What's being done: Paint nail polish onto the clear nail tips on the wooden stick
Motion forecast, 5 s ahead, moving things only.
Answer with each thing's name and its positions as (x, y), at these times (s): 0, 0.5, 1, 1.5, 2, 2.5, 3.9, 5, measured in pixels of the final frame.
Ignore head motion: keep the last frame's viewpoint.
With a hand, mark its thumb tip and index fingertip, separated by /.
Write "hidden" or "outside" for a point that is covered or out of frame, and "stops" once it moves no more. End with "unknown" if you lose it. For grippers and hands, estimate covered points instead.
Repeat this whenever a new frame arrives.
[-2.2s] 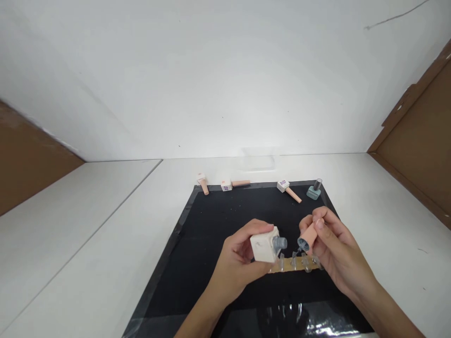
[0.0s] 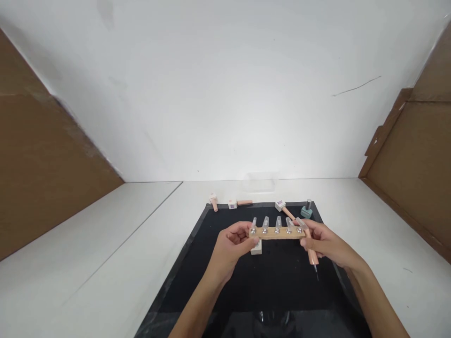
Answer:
peach nail polish brush cap: (312, 253) (298, 245) (299, 225) (290, 219) (285, 223) (281, 225) (288, 220) (279, 226)
wooden stick with clear nail tips: (278, 232) (270, 233) (256, 236) (264, 251) (266, 255) (267, 256) stops
left hand: (261, 237)/(256, 231) (288, 228)/(280, 226) (268, 221)/(263, 230) (271, 236)/(265, 244) (270, 239)/(265, 246) (268, 246)/(268, 247) (269, 252)/(270, 251) (267, 246)/(266, 249)
right hand: (297, 238)/(287, 226) (286, 232)/(282, 231) (293, 216)/(293, 213) (296, 211)/(292, 213) (286, 221)/(285, 219) (280, 226)/(281, 222) (294, 209)/(287, 212) (279, 228)/(274, 218)

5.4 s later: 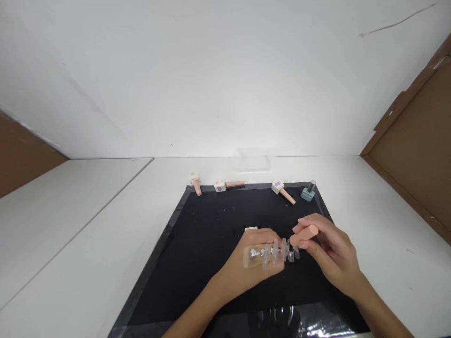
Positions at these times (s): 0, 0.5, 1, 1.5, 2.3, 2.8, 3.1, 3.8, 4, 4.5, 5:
peach nail polish brush cap: (303, 237) (302, 243) (310, 237) (303, 238) (302, 238) (311, 237) (302, 241) (305, 246) (303, 242) (311, 233) (308, 228)
wooden stick with clear nail tips: (272, 253) (272, 255) (272, 256) (273, 257) (273, 258) (272, 258) (272, 258) (273, 260) (272, 261) stops
left hand: (277, 257)/(276, 266) (278, 260)/(277, 266) (279, 262)/(278, 265) (278, 265)/(275, 270) (280, 266)/(275, 269) (280, 267)/(278, 269) (281, 267)/(274, 271) (282, 268)/(277, 271) (282, 268)/(277, 271) (284, 269)/(280, 270) (284, 271)/(283, 266)
right hand: (299, 239)/(294, 226) (299, 250)/(294, 232) (304, 239)/(302, 226) (296, 244)/(297, 232) (296, 242)/(297, 234) (304, 238)/(306, 229) (294, 246)/(297, 243) (300, 250)/(301, 243) (297, 247)/(298, 241) (302, 235)/(307, 227) (299, 228)/(306, 224)

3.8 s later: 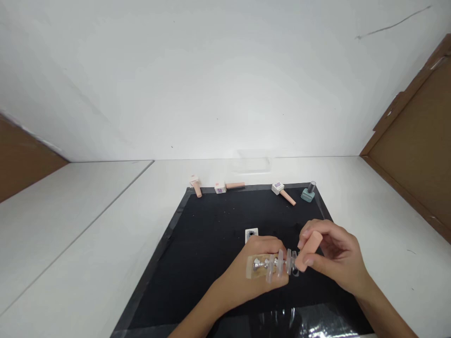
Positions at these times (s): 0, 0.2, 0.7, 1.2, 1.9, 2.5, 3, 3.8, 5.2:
peach nail polish brush cap: (309, 251) (306, 246) (315, 236) (311, 231) (312, 236) (328, 222) (322, 233) (319, 237) (324, 251)
left hand: (285, 272)/(280, 276) (285, 272)/(280, 276) (287, 273)/(283, 275) (287, 275)/(286, 270) (288, 275)/(284, 271) (286, 274)/(279, 274) (297, 272)/(281, 268) (297, 271)/(281, 269) (292, 280)/(281, 272)
right hand: (304, 254)/(304, 247) (300, 251)/(301, 245) (305, 239)/(311, 231) (302, 231)/(309, 228) (302, 236)/(310, 232) (334, 219)/(327, 213) (332, 230)/(323, 216) (320, 239)/(316, 223) (327, 263)/(324, 244)

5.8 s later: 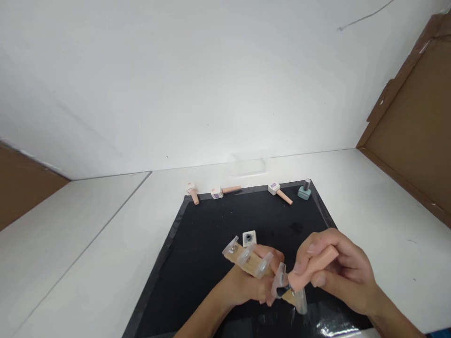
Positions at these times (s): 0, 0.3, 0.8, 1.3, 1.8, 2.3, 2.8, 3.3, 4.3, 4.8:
peach nail polish brush cap: (312, 269) (310, 273) (319, 265) (311, 262) (313, 245) (323, 243) (314, 270) (315, 269) (315, 262) (323, 253)
left hand: (282, 296)/(271, 285) (286, 291)/(271, 287) (284, 299)/(268, 287) (286, 301)/(269, 289) (285, 299)/(272, 286) (289, 289)/(275, 285) (287, 290)/(269, 287) (285, 298)/(267, 289) (285, 310)/(269, 297) (284, 308)/(268, 296)
right hand: (316, 280)/(312, 258) (318, 287)/(316, 268) (325, 277)/(321, 259) (312, 269)/(307, 249) (314, 245)/(308, 227) (322, 253)/(317, 243) (309, 287)/(309, 277) (304, 279)/(310, 275) (305, 270)/(309, 273) (313, 255)/(312, 256)

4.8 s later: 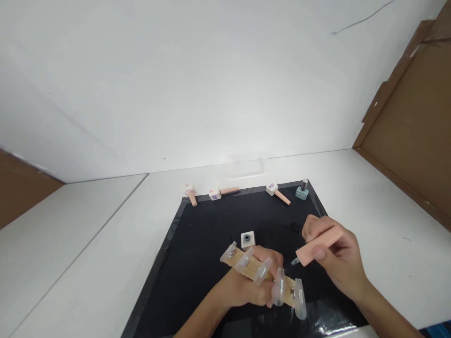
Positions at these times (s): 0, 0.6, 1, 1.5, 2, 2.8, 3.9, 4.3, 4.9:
peach nail polish brush cap: (319, 245) (311, 256) (315, 258) (310, 253) (310, 264) (310, 260) (312, 252) (314, 261) (310, 245)
wooden stick with clear nail tips: (262, 275) (266, 274) (264, 276) (266, 276) (268, 272) (269, 273) (268, 273) (271, 271) (271, 279)
left hand: (283, 300)/(268, 290) (280, 295)/(270, 288) (281, 295)/(268, 289) (281, 294)/(268, 288) (282, 290)/(271, 283) (285, 289)/(272, 283) (284, 286)/(272, 284) (283, 278)/(274, 282) (282, 283)/(278, 287)
right hand: (309, 247)/(309, 249) (300, 266)/(303, 267) (307, 264)/(307, 263) (294, 253)/(308, 264) (299, 277)/(309, 274) (298, 267)/(312, 272) (297, 245)/(317, 265) (296, 254)/(324, 273) (298, 236)/(314, 258)

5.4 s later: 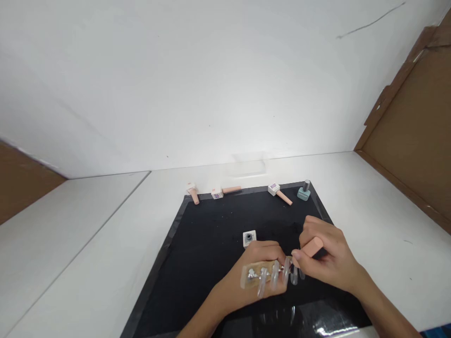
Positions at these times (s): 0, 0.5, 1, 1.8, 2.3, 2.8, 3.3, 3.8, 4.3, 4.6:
peach nail polish brush cap: (307, 252) (304, 258) (312, 242) (308, 245) (310, 248) (304, 253) (330, 224) (323, 271) (311, 266) (312, 277)
wooden stick with clear nail tips: (273, 273) (275, 275) (274, 277) (274, 278) (274, 278) (272, 276) (266, 273) (258, 270) stops
left hand: (282, 276)/(276, 280) (287, 281)/(283, 277) (285, 285)/(286, 277) (283, 280)/(283, 276) (285, 282)/(284, 277) (286, 280)/(280, 278) unknown
right hand: (294, 242)/(317, 265) (291, 253)/(319, 268) (300, 234)/(316, 256) (296, 237)/(315, 257) (295, 240)/(316, 262) (292, 246)/(317, 266) (332, 222)/(324, 232) (328, 257)/(313, 278) (306, 253)/(306, 281) (316, 269)/(305, 288)

